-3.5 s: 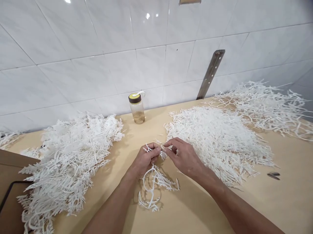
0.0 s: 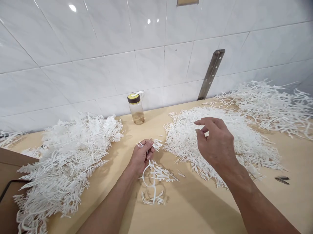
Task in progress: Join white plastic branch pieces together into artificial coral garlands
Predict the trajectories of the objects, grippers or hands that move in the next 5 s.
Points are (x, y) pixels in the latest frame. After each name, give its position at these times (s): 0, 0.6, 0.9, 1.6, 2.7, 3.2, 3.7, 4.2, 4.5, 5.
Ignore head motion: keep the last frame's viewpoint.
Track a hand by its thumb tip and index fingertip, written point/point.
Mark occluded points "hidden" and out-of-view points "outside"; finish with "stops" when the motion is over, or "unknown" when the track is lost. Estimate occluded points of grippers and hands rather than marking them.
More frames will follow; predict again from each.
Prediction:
left hand: (154, 141)/(151, 147) (162, 145)/(158, 151) (162, 144)/(158, 151) (163, 145)/(158, 152) (160, 142)/(156, 151) (159, 142)/(156, 151) (157, 143)/(154, 149) (158, 143)/(155, 150) stops
right hand: (198, 128)/(194, 126) (164, 150)/(163, 154) (164, 151)/(162, 155) (164, 153)/(164, 156) (161, 152)/(162, 155) (167, 144)/(166, 148) (174, 140)/(172, 141) (161, 152)/(160, 151) (162, 152)/(159, 153) (163, 151)/(163, 153)

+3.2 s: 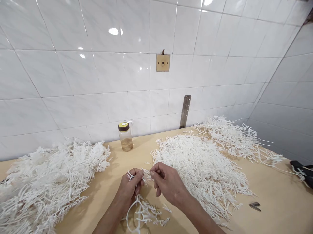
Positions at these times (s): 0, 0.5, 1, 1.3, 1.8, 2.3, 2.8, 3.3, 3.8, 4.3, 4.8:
sparse white plastic branch frame: (140, 207) (140, 208) (140, 211) (140, 213) (141, 213) (140, 214) (139, 212) (140, 214) (140, 217) stops
left hand: (145, 170)/(142, 181) (143, 171)/(140, 178) (144, 171)/(142, 180) (145, 172)/(142, 180) (145, 172)/(142, 182) (142, 171)/(139, 179) (145, 176)/(143, 182) (147, 177)/(145, 184) (152, 181)/(148, 184) (154, 179)/(148, 187) (154, 179)/(149, 180)
right hand: (153, 172)/(152, 177) (159, 168)/(157, 169) (147, 182)/(146, 181) (148, 182)/(145, 183) (149, 181)/(149, 183) (141, 193)/(140, 198) (174, 158)/(171, 155) (154, 176)/(154, 181) (156, 176)/(156, 180) stops

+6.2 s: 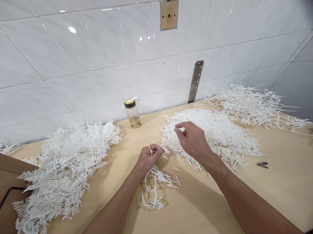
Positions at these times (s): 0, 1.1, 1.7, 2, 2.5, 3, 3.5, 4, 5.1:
sparse white plastic branch frame: (155, 177) (158, 171) (152, 170) (153, 171) (154, 175) (154, 172) (154, 174) (155, 174) (152, 168)
left hand: (166, 150)/(162, 155) (165, 149)/(163, 152) (160, 145)/(157, 151) (160, 145)/(158, 151) (162, 148)/(161, 153) (163, 147)/(159, 156) (163, 145)/(159, 152) (162, 144)/(160, 153) (155, 140)/(157, 146)
right hand: (178, 130)/(176, 129) (167, 146)/(165, 150) (178, 134)/(177, 135) (179, 131)/(177, 130) (166, 150)/(164, 153) (169, 146)/(168, 149) (170, 140)/(169, 139) (165, 148)/(164, 152) (167, 140)/(168, 145)

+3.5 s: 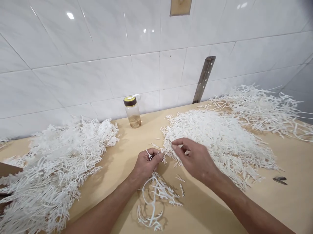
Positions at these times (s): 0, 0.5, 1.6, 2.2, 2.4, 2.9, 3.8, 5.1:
sparse white plastic branch frame: (155, 187) (155, 187) (152, 180) (154, 183) (155, 185) (150, 176) (152, 171) (156, 152)
left hand: (166, 153)/(161, 159) (165, 151)/(162, 160) (157, 146)/(158, 152) (163, 149)/(161, 156) (164, 151)/(162, 158) (154, 143)/(152, 150) (144, 137)/(150, 144) (155, 144)/(156, 150)
right hand: (175, 146)/(173, 145) (168, 155)/(166, 159) (171, 148)/(173, 153) (161, 162)/(161, 167) (164, 158)/(165, 166) (162, 166)/(163, 176) (162, 171)/(162, 164) (162, 165)/(157, 151)

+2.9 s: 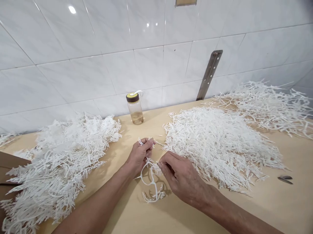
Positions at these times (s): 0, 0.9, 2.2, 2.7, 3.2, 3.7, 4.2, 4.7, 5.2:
sparse white plastic branch frame: (152, 171) (154, 166) (157, 147) (163, 154) (171, 151) (168, 150) (156, 147) (166, 146) (234, 90)
left hand: (156, 139)/(154, 146) (146, 133)/(152, 140) (156, 140)/(158, 146) (150, 137)/(158, 143) (174, 168)/(166, 138) (165, 158)/(166, 144) (155, 140)/(153, 139) (155, 142)/(152, 130) (140, 130)/(147, 134)
right hand: (164, 161)/(164, 171) (163, 166)/(163, 159) (164, 160)/(158, 147) (177, 140)/(179, 145) (175, 139)/(177, 145) (174, 139)/(176, 145) (165, 152)/(165, 161) (172, 147)/(177, 158) (244, 102)/(229, 104)

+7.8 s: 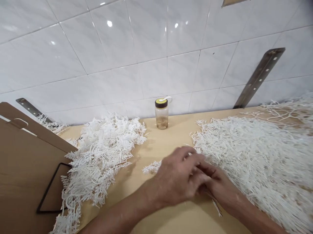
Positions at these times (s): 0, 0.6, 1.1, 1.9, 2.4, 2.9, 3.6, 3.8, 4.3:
bushy white plastic coral sprig: (154, 167) (181, 159) (168, 164) (170, 168) (172, 165) (170, 165) (176, 175) (176, 178) (177, 179)
left hand: (207, 177)/(209, 161) (186, 152)/(181, 158) (179, 154)/(176, 152) (177, 152)/(176, 154) (172, 157)/(177, 153) (178, 147)/(174, 150) (189, 165)/(193, 164) (189, 167)/(195, 157) (186, 164)/(190, 161)
right hand: (189, 167)/(192, 175) (194, 167)/(189, 155) (195, 166)/(192, 166) (196, 165)/(192, 164) (198, 166)/(193, 167) (199, 167)/(194, 168) (199, 163)/(192, 159) (197, 164)/(193, 160) (201, 162)/(197, 159)

